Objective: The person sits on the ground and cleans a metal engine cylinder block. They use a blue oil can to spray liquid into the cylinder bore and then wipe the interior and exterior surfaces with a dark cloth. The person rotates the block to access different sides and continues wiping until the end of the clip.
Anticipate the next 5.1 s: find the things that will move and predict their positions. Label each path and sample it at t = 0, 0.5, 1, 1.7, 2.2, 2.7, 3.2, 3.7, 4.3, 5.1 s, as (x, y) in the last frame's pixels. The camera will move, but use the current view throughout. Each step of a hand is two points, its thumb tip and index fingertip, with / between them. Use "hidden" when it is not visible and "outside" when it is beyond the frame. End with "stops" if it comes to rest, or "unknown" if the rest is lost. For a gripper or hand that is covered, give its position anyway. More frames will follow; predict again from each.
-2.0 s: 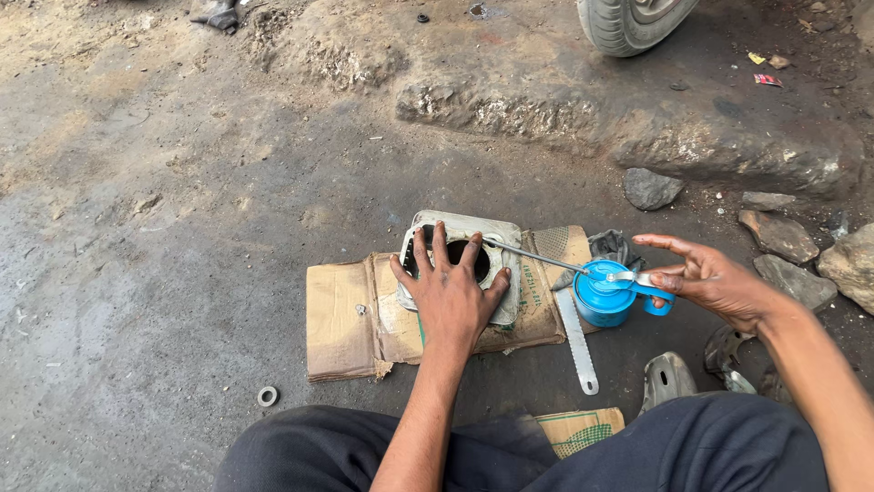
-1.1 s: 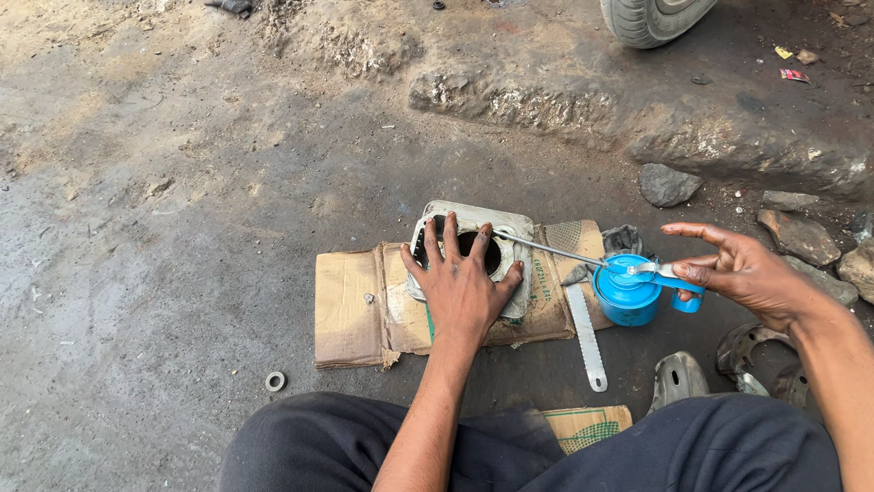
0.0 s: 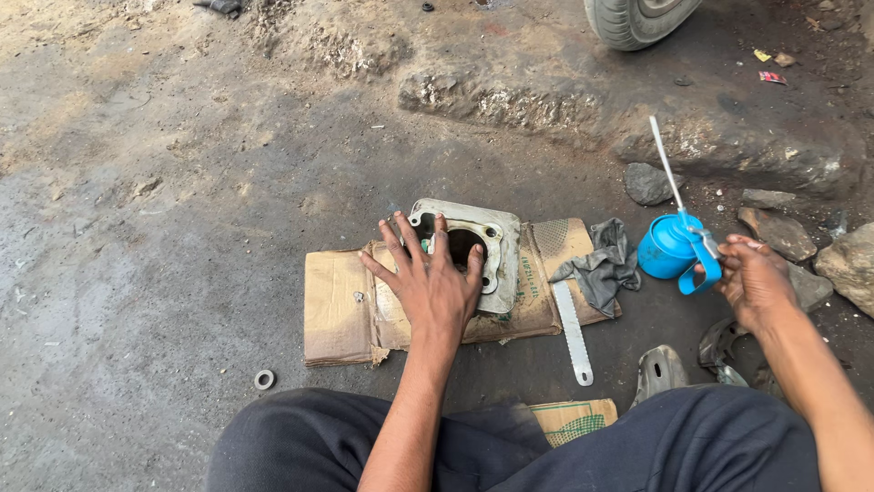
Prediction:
blue oil can: (671, 246) (668, 255) (578, 264) (599, 268) (595, 291) (598, 292) (614, 301) (623, 303) (584, 304) (580, 314)
left hand: (475, 248)/(435, 218) (469, 248)/(420, 220) (512, 267)/(494, 230) (497, 273)/(463, 250) (472, 289)/(432, 250) (475, 291)/(434, 247) (489, 296)/(437, 250) (487, 323)/(429, 274) (469, 333)/(403, 280) (455, 345)/(408, 280)
right hand: (725, 246)/(730, 237) (725, 237)/(729, 222) (644, 210)/(638, 211) (650, 214)/(656, 216) (625, 242)/(630, 213) (627, 248)/(632, 213) (639, 258)/(647, 213) (643, 260)/(650, 215) (600, 273)/(608, 214) (597, 282)/(606, 223)

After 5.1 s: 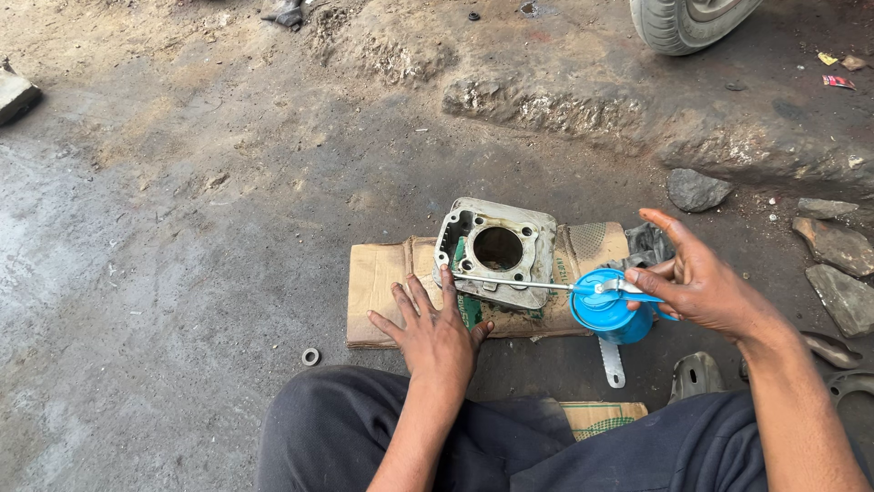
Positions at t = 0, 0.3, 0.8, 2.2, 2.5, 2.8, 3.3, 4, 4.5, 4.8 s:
blue oil can: (610, 305) (627, 298) (628, 298) (587, 304) (585, 302) (587, 301) (585, 305) (603, 289) (599, 283) (596, 290)
left hand: (485, 330)/(442, 266) (470, 318)/(423, 264) (453, 307)/(439, 264) (427, 312)/(421, 256) (430, 317)/(424, 258) (425, 313)/(426, 256) (422, 309)/(427, 249) (447, 321)/(430, 265) (425, 267)/(431, 216) (429, 313)/(433, 255)
right hand: (628, 272)/(641, 217) (647, 265)/(662, 213) (645, 264)/(665, 213) (603, 272)/(617, 221) (600, 272)/(615, 224) (602, 277)/(612, 226) (598, 278)/(604, 234) (634, 247)/(644, 213) (622, 250)/(635, 213) (614, 257)/(625, 215)

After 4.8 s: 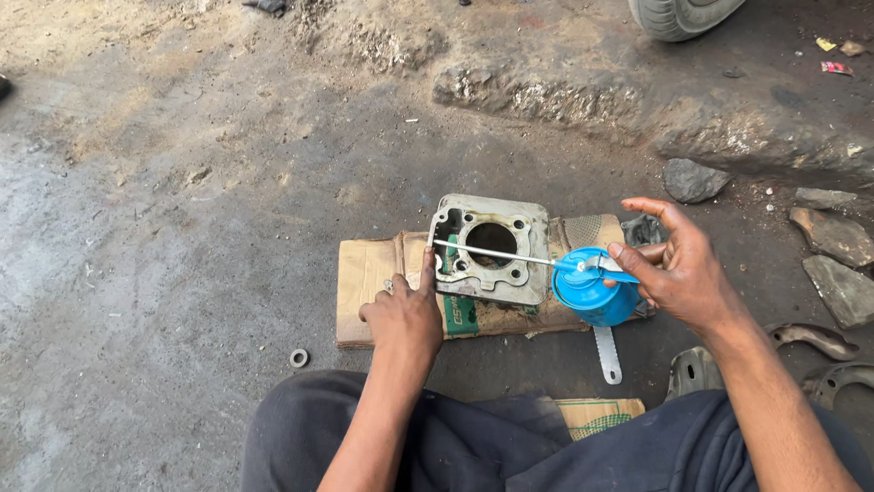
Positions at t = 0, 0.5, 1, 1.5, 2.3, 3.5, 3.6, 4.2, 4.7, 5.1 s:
blue oil can: (595, 286) (598, 278) (586, 276) (579, 276) (598, 274) (718, 243) (714, 247) (703, 251) stops
dark grey cloth: (643, 231) (643, 231) (643, 231) (643, 231) (643, 231) (643, 231) (643, 231) (643, 231) (568, 267) (467, 265)
left hand: (425, 312)/(428, 252) (432, 263)/(435, 212) (428, 256)/(438, 208) (432, 254)/(439, 206) (437, 250)/(459, 208) (442, 272)/(471, 244) (440, 277)/(462, 242) (448, 309)/(469, 259) (536, 257)/(527, 215) (455, 228)/(547, 243)
right hand: (613, 252)/(624, 208) (624, 240)/(637, 203) (600, 243)/(621, 202) (595, 240)/(612, 200) (633, 232)/(648, 209) (785, 233)/(774, 236) (770, 247)/(771, 247) (614, 294)/(598, 237) (629, 245)/(631, 253) (521, 246)/(524, 238)

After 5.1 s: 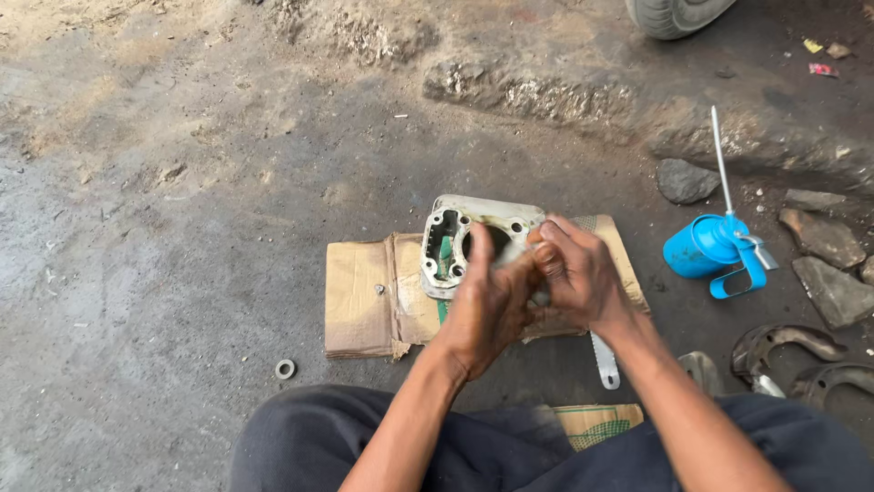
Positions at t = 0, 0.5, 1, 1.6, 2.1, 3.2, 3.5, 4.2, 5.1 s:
dark grey cloth: (541, 284) (575, 229) (613, 350) (564, 363) (615, 479) (573, 375) (595, 344) (475, 247) (455, 324)
metal engine cylinder block: (478, 246) (478, 246) (487, 260) (498, 256) (501, 260) (497, 260) (497, 260) (486, 258) (493, 254)
left hand: (469, 230)/(558, 246) (426, 255)/(382, 264) (426, 229)/(413, 244) (468, 235)/(419, 250) (479, 246)/(422, 251) (586, 279)/(618, 301) (470, 220)/(470, 240) (417, 246)/(429, 270) (414, 243)/(427, 263)
right hand: (536, 250)/(535, 240) (580, 204)/(575, 198) (578, 267)/(562, 260) (548, 252)/(550, 255) (602, 355)/(581, 360) (610, 246)/(598, 273) (605, 228)/(605, 246) (501, 239)/(504, 216) (546, 276)/(548, 263)

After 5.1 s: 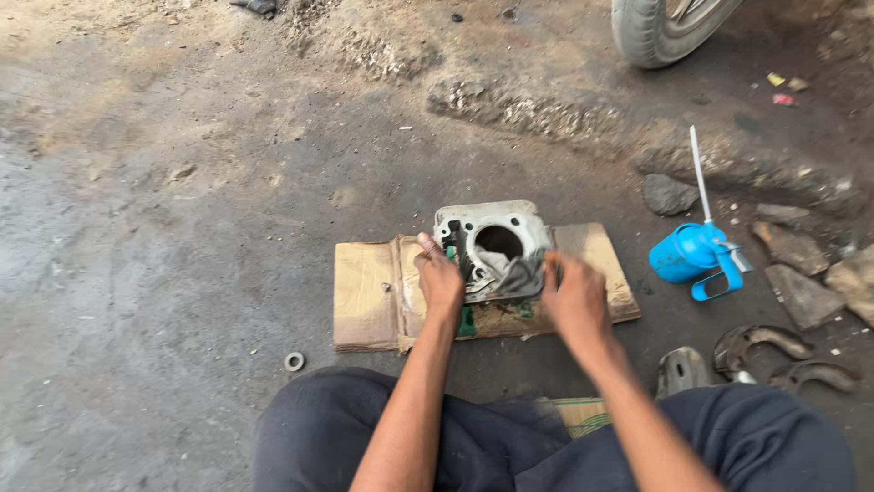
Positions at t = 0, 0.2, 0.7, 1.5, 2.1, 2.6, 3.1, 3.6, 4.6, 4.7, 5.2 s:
dark grey cloth: (516, 273) (503, 236) (516, 267) (455, 266) (473, 285) (473, 242) (500, 250) (491, 272) (475, 270) stops
metal engine cylinder block: (494, 249) (496, 247) (494, 249) (506, 256) (508, 261) (508, 247) (506, 245) (506, 248) (492, 242) stops
left hand: (421, 237)/(430, 258) (431, 235)/(432, 253) (406, 239)/(430, 264) (394, 253)/(427, 254) (393, 252)/(449, 260) (430, 243)/(440, 251) (433, 239)/(447, 249) (431, 242)/(449, 250) (422, 238)/(451, 243) (421, 238)/(451, 244) (424, 238)/(445, 248)
right hand: (547, 268)/(549, 256) (523, 203)/(524, 193) (539, 274)/(542, 267) (463, 296)/(454, 276) (492, 305)/(474, 285) (478, 267)/(473, 246) (505, 277)/(498, 245) (503, 302)/(481, 269) (509, 286)/(472, 266) (508, 280)/(474, 265) (510, 288)/(472, 272)

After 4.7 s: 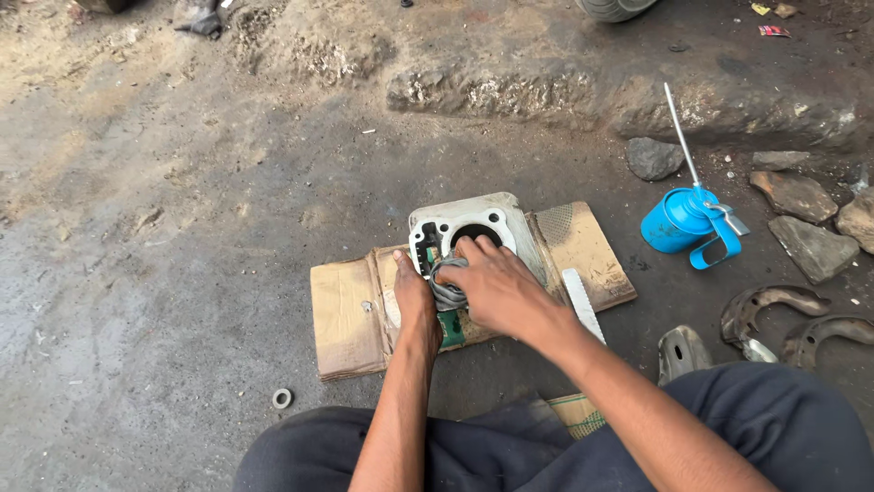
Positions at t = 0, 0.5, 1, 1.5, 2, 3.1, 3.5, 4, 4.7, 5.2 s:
dark grey cloth: (448, 283) (456, 282) (446, 282) (468, 271) (413, 230) (475, 283) (496, 272) (445, 287) (541, 270) (636, 222)
metal engine cylinder block: (471, 245) (475, 246) (478, 247) (471, 245) (491, 247) (486, 251) (481, 250) (480, 247) (472, 251) (483, 249)
left hand: (395, 254)/(429, 253) (398, 253)/(426, 257) (401, 254)/(419, 264) (398, 251)/(417, 258) (386, 261)/(427, 257) (396, 249)/(409, 283) (397, 252)/(416, 269) (384, 243)/(431, 258) (404, 214)/(386, 211) (660, 259)/(636, 248)
right hand: (483, 290)/(447, 278) (489, 296)/(448, 284) (478, 286)/(453, 284) (489, 260)/(472, 263) (446, 268)/(420, 249) (475, 335)/(460, 304) (511, 327)/(499, 295) (469, 338)/(439, 314) (586, 272)/(567, 246) (650, 210)/(617, 241)

